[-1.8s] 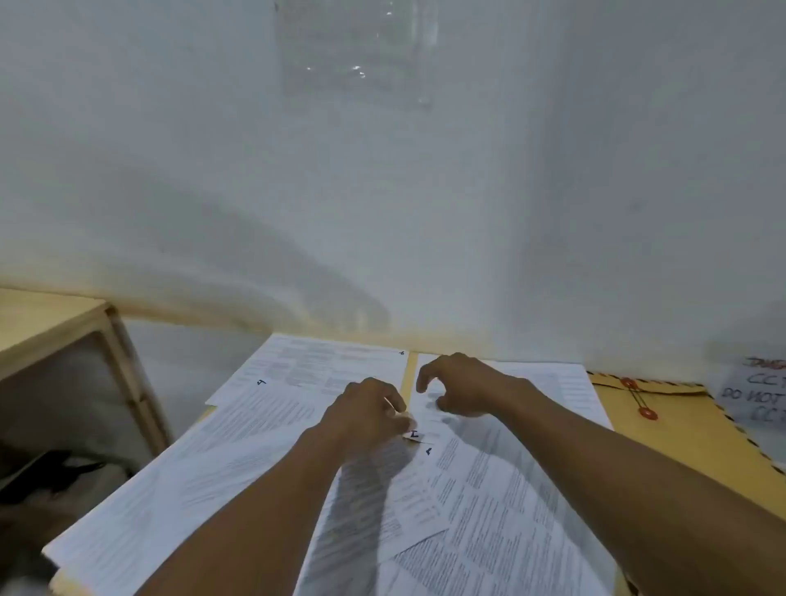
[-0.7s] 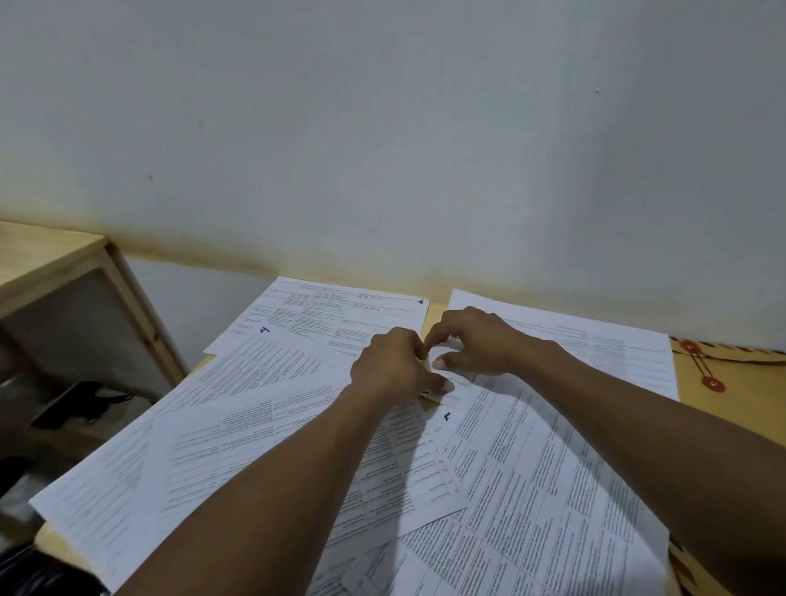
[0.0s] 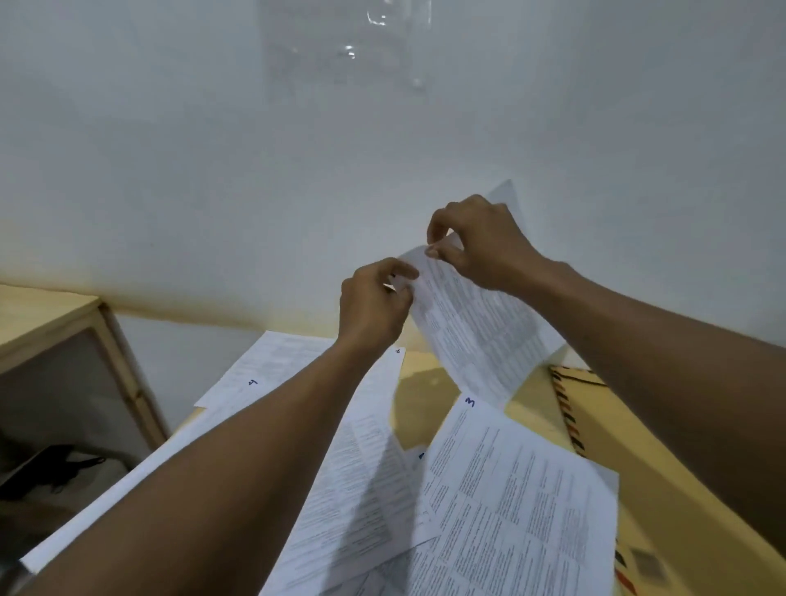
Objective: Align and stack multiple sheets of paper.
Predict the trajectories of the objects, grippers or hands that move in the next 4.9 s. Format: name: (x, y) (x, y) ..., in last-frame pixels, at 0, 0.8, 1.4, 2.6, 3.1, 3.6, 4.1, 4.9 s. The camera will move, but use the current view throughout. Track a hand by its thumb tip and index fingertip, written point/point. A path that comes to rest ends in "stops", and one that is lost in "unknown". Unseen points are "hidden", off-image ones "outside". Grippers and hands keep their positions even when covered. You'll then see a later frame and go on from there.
printed sheet numbered 1: (485, 307) (262, 448) outside outside (272, 538) (257, 532) (294, 515) (310, 508)
printed sheet numbered 2: (319, 510) (319, 510) (319, 510) (321, 464) (389, 526) (339, 539) hidden hidden
left hand: (404, 289)/(415, 278) (261, 253)/(264, 247) (105, 546)/(108, 539) (170, 446)/(173, 438) (248, 404)/(250, 400) (263, 391)/(266, 386) (292, 368)/(288, 357) (313, 363)/(307, 354)
right hand: (427, 243)/(432, 239) (332, 241)/(352, 243) (216, 470)/(229, 471) (318, 374)/(328, 375) (381, 382)/(406, 376) (317, 343)/(316, 354) (338, 359)/(345, 363) (355, 357)/(359, 359)

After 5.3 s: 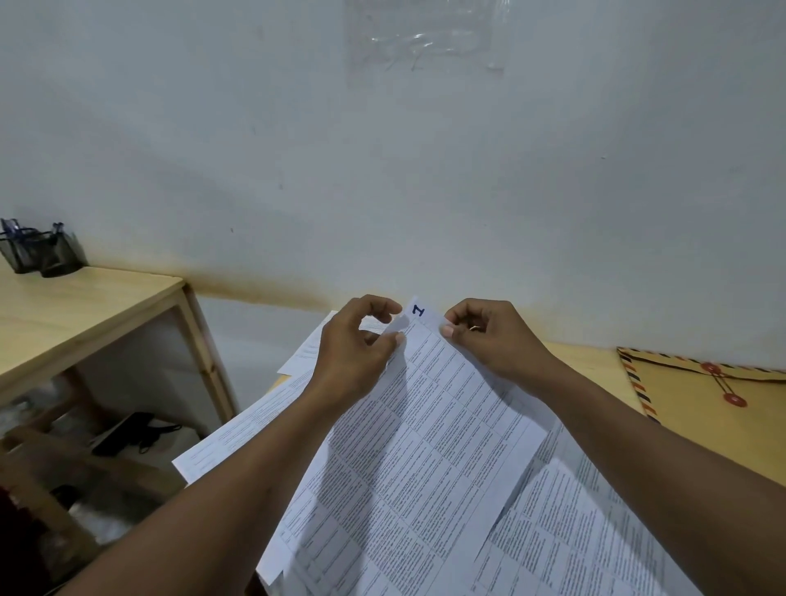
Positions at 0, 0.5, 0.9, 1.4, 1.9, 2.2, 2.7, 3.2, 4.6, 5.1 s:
printed sheet numbered 1: (403, 465) (402, 467) (403, 466) (405, 469) (405, 474) (405, 476) (406, 477) (410, 475) (377, 534) (423, 518)
printed sheet numbered 3: (587, 489) (587, 489) (587, 489) (587, 489) (587, 489) (587, 489) (587, 489) (587, 489) (587, 489) (607, 505)
left hand: (399, 332)/(400, 312) (400, 340)/(397, 328) (405, 339)/(400, 326) (408, 342)/(404, 331) (409, 346)/(403, 335) (406, 352)/(404, 338) (407, 341)/(403, 334) (403, 337)/(403, 333) (390, 400)/(391, 392) (433, 382)/(434, 374)
right hand: (440, 327)/(443, 329) (439, 335)/(442, 338) (438, 332)/(439, 329) (441, 329)/(442, 329) (440, 330)/(443, 330) (437, 336)/(446, 330) (437, 332)/(444, 333) (439, 323)/(442, 329) (506, 427)/(492, 407) (548, 410)/(564, 394)

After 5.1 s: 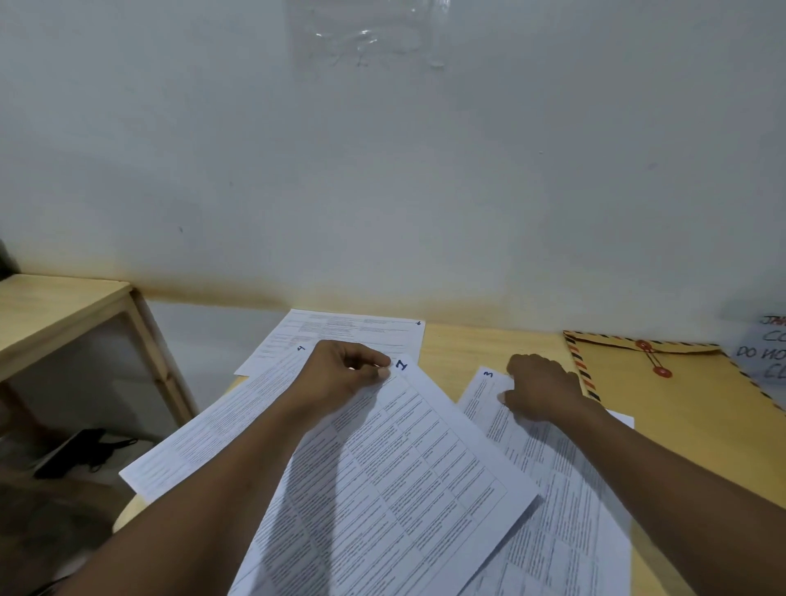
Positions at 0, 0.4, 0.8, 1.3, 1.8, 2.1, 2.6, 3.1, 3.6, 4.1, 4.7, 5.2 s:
printed sheet numbered 1: (381, 504) (402, 506) (425, 507) (436, 471) (431, 470) (428, 471) (422, 470) (409, 471) (410, 473) (392, 470) (364, 462) (291, 478)
printed sheet numbered 3: (547, 473) (553, 472) (556, 470) (530, 456) (460, 467) hidden hidden hidden hidden hidden hidden hidden
printed sheet numbered 4: (233, 430) (233, 430) (233, 430) (233, 430) (233, 430) (233, 430) (233, 430) (233, 430) (233, 430) (233, 430) (233, 430) (273, 405)
left hand: (387, 372)/(388, 364) (414, 378)/(414, 371) (428, 380)/(430, 374) (428, 340)/(429, 334) (427, 335)/(426, 328) (426, 339)/(426, 329) (422, 338)/(424, 329) (410, 337)/(410, 327) (404, 333)/(404, 321) (379, 326)/(380, 317) (350, 333)/(352, 311) (276, 346)/(277, 322)
right hand: (499, 392)/(513, 376) (496, 392)/(509, 379) (499, 391)/(508, 388) (494, 345)/(478, 332) (472, 353)/(472, 338) (471, 350)/(467, 338) (463, 339)/(460, 333) (452, 335)/(445, 327) (450, 329)/(440, 325) (435, 326)/(420, 317) (421, 331)/(404, 319) (366, 343)/(348, 341)

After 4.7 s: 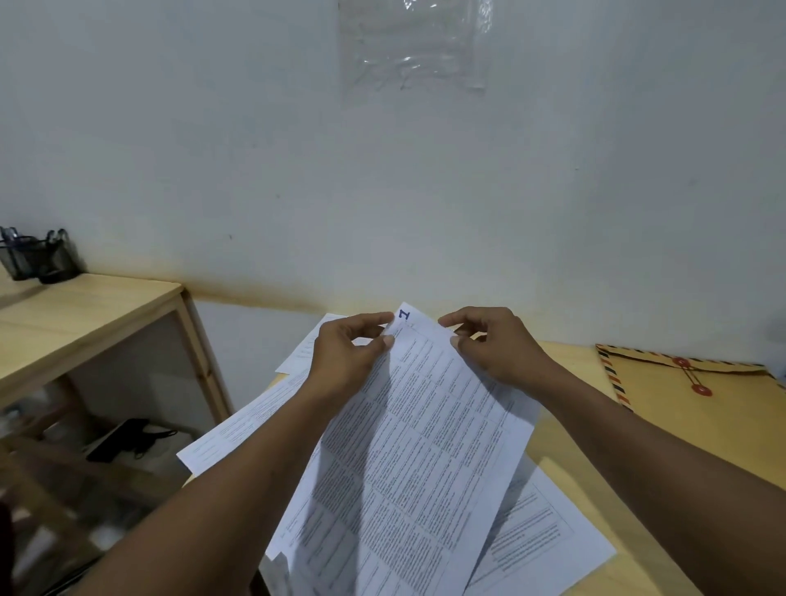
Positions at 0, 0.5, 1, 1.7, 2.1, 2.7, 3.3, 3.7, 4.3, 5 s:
printed sheet numbered 1: (399, 457) (332, 467) (270, 488) (314, 478) (364, 464) (389, 459) stops
printed sheet numbered 4: (268, 424) (307, 402) (344, 381) (367, 377) (421, 399) (410, 440) hidden hidden hidden hidden
left hand: (389, 335)/(392, 314) (321, 344)/(323, 322) (271, 373)/(276, 352) (320, 362)/(326, 344) (384, 345)/(383, 310) (394, 346)/(396, 330) (393, 337)/(399, 327) (394, 338)/(399, 329) (395, 342)/(401, 329) (396, 340)/(396, 324)
right hand: (457, 336)/(440, 324) (404, 345)/(387, 343) (367, 375)/(387, 351) (388, 376)/(393, 343) (445, 376)/(443, 369) (439, 352)/(429, 358) (440, 343)/(431, 354) (442, 344)/(442, 354) (444, 344)/(437, 354) (441, 339)/(421, 319)

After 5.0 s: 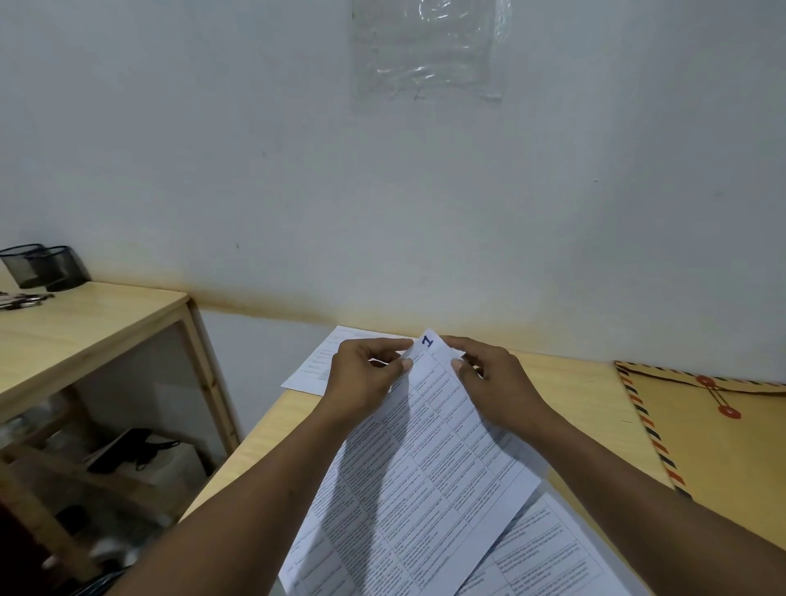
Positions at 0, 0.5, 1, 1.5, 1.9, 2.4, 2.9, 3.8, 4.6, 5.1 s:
printed sheet numbered 1: (405, 482) (404, 480) (372, 525) (392, 553) (400, 552) (424, 529) (426, 519) stops
printed sheet numbered 5: (531, 559) (531, 559) (516, 580) outside outside (529, 559) (507, 550) hidden hidden hidden
left hand: (409, 359)/(409, 341) (407, 356)/(411, 339) (382, 396)/(386, 379) (409, 414)/(415, 396) (417, 414)/(424, 395) (431, 399)/(439, 383) (433, 389)/(438, 375) (436, 391)/(439, 370) stops
right hand: (457, 358)/(435, 337) (457, 353)/(439, 332) (493, 412)/(479, 421) (505, 474)/(527, 452) (513, 464)/(527, 455) (500, 403)/(489, 393) (479, 395)/(481, 389) (484, 383)/(479, 376) (480, 382)/(475, 374) (480, 379)/(473, 375)

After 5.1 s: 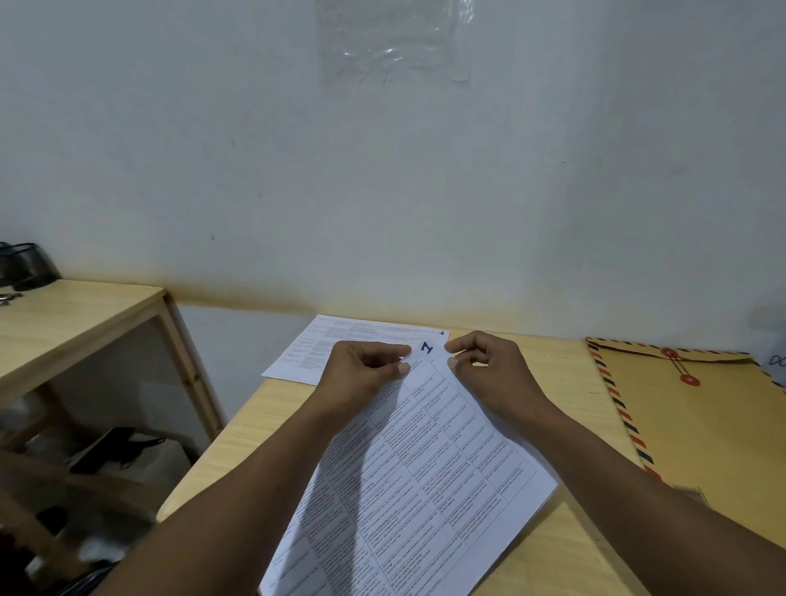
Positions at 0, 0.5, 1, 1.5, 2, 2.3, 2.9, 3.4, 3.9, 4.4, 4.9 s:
printed sheet numbered 1: (403, 489) (399, 482) (378, 483) (334, 483) (354, 485) (360, 479) (402, 448) (413, 434) (428, 430) (427, 432) (430, 437)
printed sheet numbered 6: (364, 350) (364, 350) (364, 350) (368, 359) (408, 380) (426, 385) (463, 388) (448, 399) (428, 420) hidden hidden
left hand: (409, 365)/(409, 349) (403, 358)/(405, 340) (381, 363)/(381, 347) (339, 368)/(340, 351) (363, 364)/(367, 349) (373, 359)/(378, 345) (423, 337)/(429, 322) (445, 327)/(455, 316) (444, 321)/(452, 308) (438, 324)/(443, 312) (438, 329)/(443, 316)
right hand: (453, 357)/(446, 353) (454, 362)/(438, 348) (437, 360)/(419, 349) (424, 379)/(419, 392) (447, 391)/(462, 371) (468, 390)/(468, 362) (504, 393)/(490, 366) (487, 352)/(470, 360) (488, 351)/(475, 357) (484, 354)/(470, 365) (488, 340)/(470, 324)

